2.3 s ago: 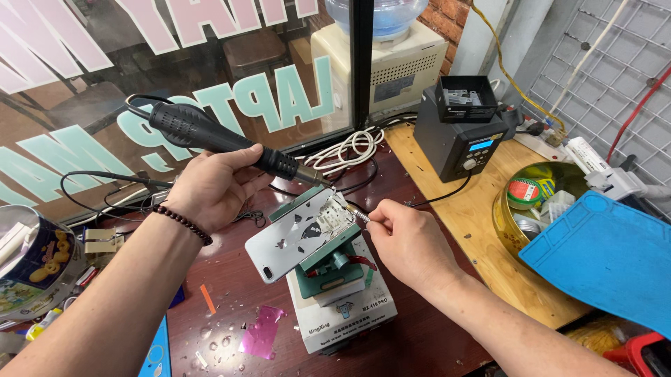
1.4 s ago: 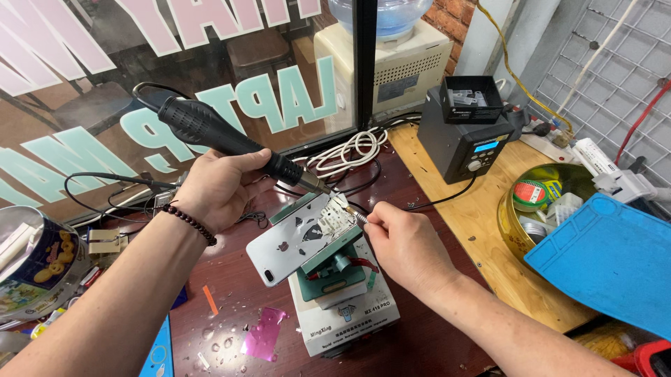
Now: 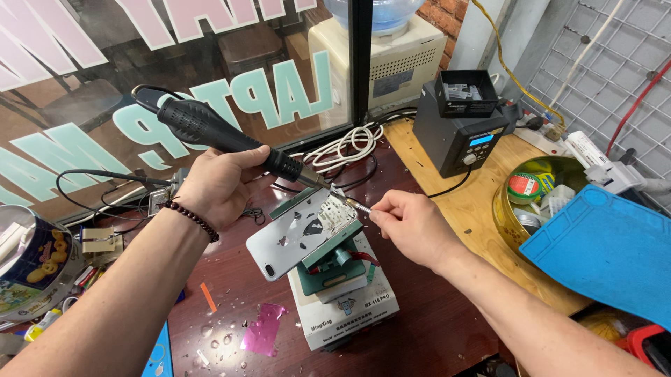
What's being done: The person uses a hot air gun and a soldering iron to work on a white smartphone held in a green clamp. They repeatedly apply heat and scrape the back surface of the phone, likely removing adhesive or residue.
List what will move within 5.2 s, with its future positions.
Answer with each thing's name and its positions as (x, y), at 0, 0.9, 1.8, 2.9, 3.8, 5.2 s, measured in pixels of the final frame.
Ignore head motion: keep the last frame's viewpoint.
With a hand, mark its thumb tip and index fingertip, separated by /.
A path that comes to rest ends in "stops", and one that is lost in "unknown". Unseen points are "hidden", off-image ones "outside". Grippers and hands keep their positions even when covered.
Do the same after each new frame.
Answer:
black hot air gun: (239, 142) (234, 141) (228, 141) (204, 149) (196, 154) (229, 140)
thin metal scraper tool: (364, 208) (360, 210) (358, 206) (346, 165) (366, 167) (359, 204)
left hand: (262, 150)/(256, 144) (258, 147)/(252, 144) (253, 144)/(249, 143) (228, 149)/(225, 150) (218, 154)/(218, 156) (259, 146)/(250, 140)
right hand: (373, 214)/(376, 222) (362, 217)/(370, 222) (369, 210)/(372, 218) (335, 185)/(342, 170) (373, 168)/(377, 173) (366, 211)/(362, 207)

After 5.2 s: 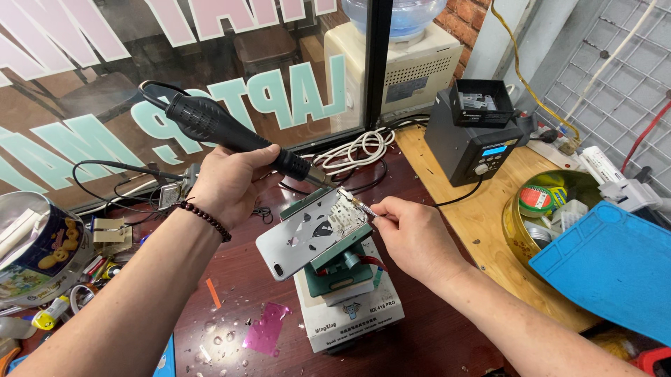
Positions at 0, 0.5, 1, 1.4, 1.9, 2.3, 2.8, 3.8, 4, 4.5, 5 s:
black hot air gun: (245, 141) (246, 139) (232, 142) (244, 158) (255, 163) (256, 162) (258, 155) (259, 155) (257, 155) (242, 151) (248, 150)
thin metal scraper tool: (369, 210) (363, 212) (379, 212) (394, 221) (389, 236) (385, 235) (381, 235) (382, 237) (378, 233) (371, 222) (384, 234)
left hand: (273, 148)/(265, 142) (275, 147)/(267, 142) (262, 148)/(254, 144) (264, 163)/(265, 163) (277, 169)/(275, 167) (281, 168)/(276, 164) (286, 163)/(280, 156) (285, 163)/(279, 156) (284, 163)/(276, 157) (270, 159)/(265, 155) (276, 159)/(270, 153)
right hand: (376, 218)/(372, 214) (369, 220)/(367, 216) (391, 222)/(389, 217) (406, 236)/(403, 226) (400, 247)/(399, 240) (394, 249)/(393, 244) (389, 248)/(390, 247) (389, 249)/(389, 248) (387, 247)/(385, 246) (378, 230)/(378, 227) (393, 248)/(392, 244)

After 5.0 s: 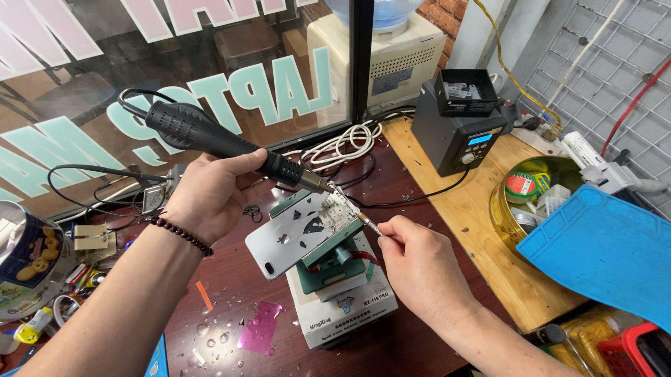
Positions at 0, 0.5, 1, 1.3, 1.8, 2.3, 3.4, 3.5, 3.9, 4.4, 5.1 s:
black hot air gun: (231, 147) (229, 148) (227, 145) (223, 141) (226, 143) (232, 138) (240, 134) (240, 134) (214, 133) (196, 164) (181, 175)
thin metal scraper tool: (372, 225) (368, 221) (365, 216) (356, 206) (361, 208) (355, 205) (353, 201) (351, 200) (362, 191) (390, 203) (371, 195)
left hand: (260, 154)/(254, 148) (257, 154)/(251, 150) (256, 151)/(251, 147) (252, 147)/(245, 143) (256, 149)/(251, 145) (264, 146)/(256, 140) (267, 143)/(256, 135) (269, 144)/(258, 136) (244, 140)/(237, 138) (215, 167)/(210, 165) (202, 177)/(196, 174)
right hand: (381, 238)/(381, 234) (376, 230)/(375, 229) (372, 222)/(372, 219) (366, 216)/(364, 217) (371, 216)/(369, 218) (367, 208)/(363, 212) (362, 210)/(360, 214) (364, 206)/(362, 213) (370, 193)/(371, 196) (400, 211)/(398, 209) (384, 199)/(385, 207)

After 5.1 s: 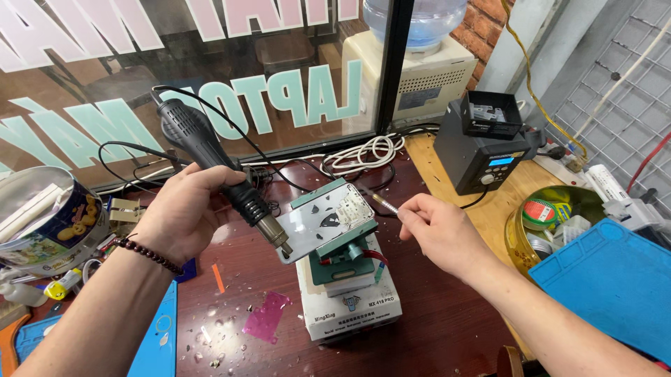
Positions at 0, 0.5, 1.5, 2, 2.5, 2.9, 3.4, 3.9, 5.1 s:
black hot air gun: (220, 168) (247, 142) (262, 136) (263, 134) (266, 130) (253, 135) (265, 132) (263, 130) (255, 140)
thin metal scraper tool: (390, 207) (378, 201) (373, 205) (372, 205) (375, 205) (374, 209) (372, 208) (379, 203) (379, 223)
left hand: (238, 172)/(233, 168) (271, 147)/(263, 145) (288, 144)/(275, 138) (291, 144)/(278, 136) (294, 141)/(281, 135) (281, 141)/(270, 137) (292, 141)/(280, 135) (291, 140)/(280, 133) (281, 146)/(272, 143)
right hand: (403, 213)/(402, 221) (390, 204)/(395, 206) (382, 207)/(387, 210) (380, 206)/(384, 208) (387, 208)/(386, 215) (385, 216)/(388, 220) (378, 213)/(386, 220) (386, 207)/(392, 216) (392, 229)/(390, 236)

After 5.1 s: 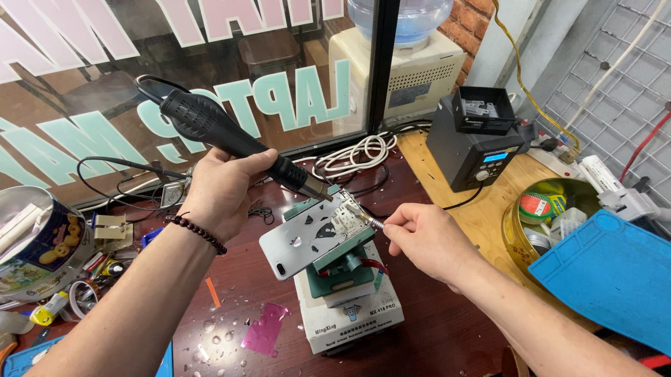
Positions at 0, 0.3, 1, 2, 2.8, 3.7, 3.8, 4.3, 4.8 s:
black hot air gun: (244, 147) (247, 149) (256, 143) (250, 145) (251, 149) (244, 152) (245, 153) (246, 153) (171, 190)
thin metal scraper tool: (375, 223) (369, 220) (369, 220) (377, 212) (367, 220) (366, 225) (366, 225) (365, 226) (409, 202)
left hand: (271, 151)/(262, 149) (275, 157)/(267, 153) (284, 155)/(274, 151) (280, 153)/(268, 147) (279, 159)/(269, 153) (273, 161)/(265, 155) (274, 161)/(264, 156) (275, 157)/(268, 154) (192, 199)/(186, 194)
right hand: (388, 229)/(387, 236) (379, 226)/(379, 232) (380, 225)/(381, 234) (391, 218)/(392, 227) (377, 221)/(387, 222) (373, 227)/(386, 235) (374, 229)/(385, 238) (377, 228)/(383, 238) (390, 210)/(397, 224)

